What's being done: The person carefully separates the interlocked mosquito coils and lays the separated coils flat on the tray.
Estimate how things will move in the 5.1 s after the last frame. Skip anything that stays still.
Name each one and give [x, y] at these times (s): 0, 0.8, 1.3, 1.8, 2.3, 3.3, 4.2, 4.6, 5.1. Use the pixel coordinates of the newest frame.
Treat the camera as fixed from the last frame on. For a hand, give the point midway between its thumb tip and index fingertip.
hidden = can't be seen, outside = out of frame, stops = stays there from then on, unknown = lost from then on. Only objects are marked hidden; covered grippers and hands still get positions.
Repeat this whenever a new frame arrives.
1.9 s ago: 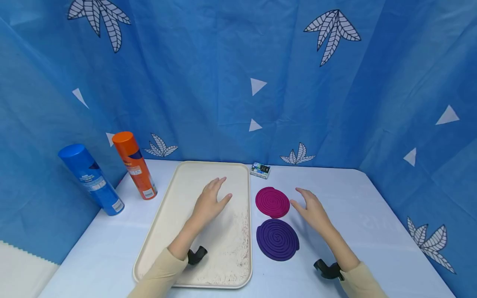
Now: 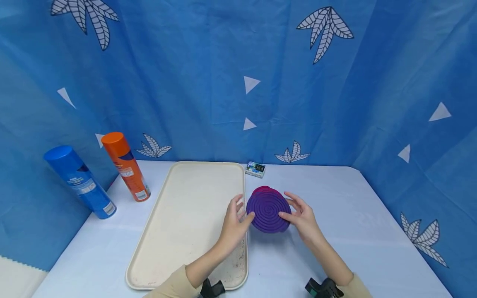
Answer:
purple mosquito coil: [268, 211] [250, 180] [248, 178] [247, 180] [248, 180] [249, 187] [250, 187] [243, 183] [230, 173]
purple mosquito coil: [269, 211] [251, 180] [250, 178] [249, 180] [251, 180] [255, 187] [257, 187] [257, 187] [263, 182]
left hand: [249, 205] [237, 181] [246, 183] [244, 182] [245, 183] [249, 189] [251, 180] [245, 177] [226, 170]
right hand: [282, 204] [264, 177] [261, 177] [257, 181] [256, 181] [261, 180] [257, 183] [261, 182] [269, 178]

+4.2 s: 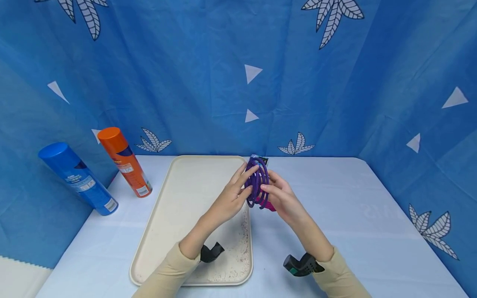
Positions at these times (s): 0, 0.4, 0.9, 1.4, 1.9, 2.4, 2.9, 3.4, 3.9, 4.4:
purple mosquito coil: [253, 182] [246, 178] [233, 168] [239, 164] [233, 162] [229, 160] [228, 161] [227, 160] [205, 159] [196, 172]
purple mosquito coil: [260, 182] [260, 182] [266, 177] [271, 174] [265, 169] [266, 169] [268, 168] [272, 166] [268, 167] [264, 170]
left hand: [254, 175] [248, 172] [228, 165] [224, 165] [219, 164] [210, 157] [210, 158] [207, 156] [187, 159] [180, 170]
right hand: [260, 179] [265, 178] [273, 173] [279, 169] [280, 170] [282, 167] [284, 165] [289, 163] [286, 165] [281, 168]

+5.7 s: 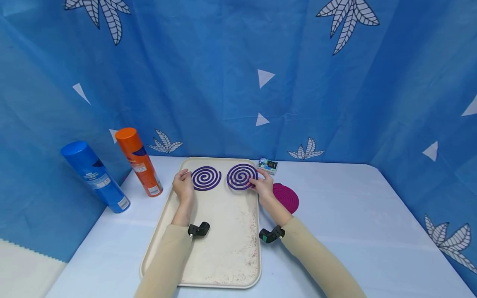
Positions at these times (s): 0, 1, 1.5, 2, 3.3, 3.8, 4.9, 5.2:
pink mosquito coil: [284, 199] [284, 199] [284, 199] [282, 201] [279, 177] [282, 173] [272, 177] [272, 172]
pink mosquito coil: [285, 199] [285, 199] [285, 199] [283, 201] [281, 178] [283, 173] [276, 177] [275, 172]
left hand: [186, 173] [210, 171] [260, 188] [267, 193] [263, 184] [271, 186] stops
right hand: [252, 175] [262, 173] [294, 185] [294, 195] [291, 175] [286, 173] [270, 184] [270, 184]

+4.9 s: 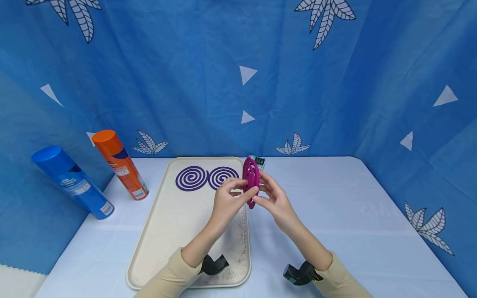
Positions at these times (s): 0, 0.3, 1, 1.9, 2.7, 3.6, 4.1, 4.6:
pink mosquito coil: [253, 180] [253, 176] [262, 181] [264, 188] [257, 179] [261, 178] [260, 179] [263, 177]
left hand: [254, 187] [254, 186] [252, 184] [249, 187] [239, 182] [240, 181] [239, 180] [238, 178]
right hand: [255, 184] [255, 183] [269, 178] [276, 173] [269, 179] [275, 177] [273, 176] [277, 175]

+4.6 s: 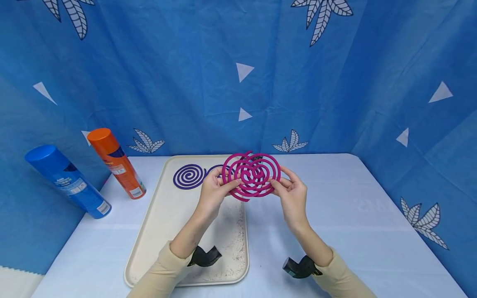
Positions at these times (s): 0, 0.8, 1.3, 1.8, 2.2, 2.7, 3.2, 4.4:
pink mosquito coil: [242, 175] [243, 174] [242, 176] [243, 175] [243, 176] [248, 186] [245, 196] [246, 177]
pink mosquito coil: [261, 175] [262, 173] [263, 175] [264, 175] [265, 175] [266, 187] [263, 194] [264, 180]

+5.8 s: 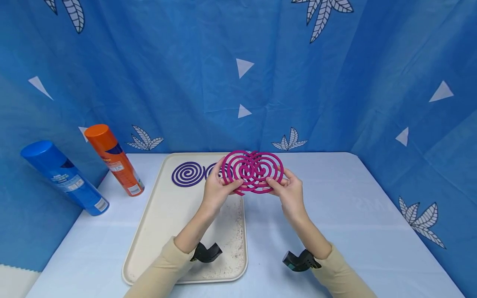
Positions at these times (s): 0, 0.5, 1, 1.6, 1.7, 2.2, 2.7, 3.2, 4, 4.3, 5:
pink mosquito coil: [241, 171] [241, 172] [241, 170] [242, 181] [242, 180] [244, 179] [244, 181] [246, 194] [242, 170] [243, 168] [240, 164]
pink mosquito coil: [263, 172] [265, 173] [265, 172] [263, 189] [265, 188] [268, 187] [269, 188] [277, 199] [269, 164] stops
left hand: [233, 168] [235, 168] [235, 166] [237, 174] [237, 174] [239, 174] [240, 178] [242, 187] [229, 165] [229, 166] [225, 162]
right hand: [271, 172] [273, 172] [274, 170] [267, 178] [268, 176] [271, 172] [271, 173] [273, 181] [282, 164] [283, 163] [285, 161]

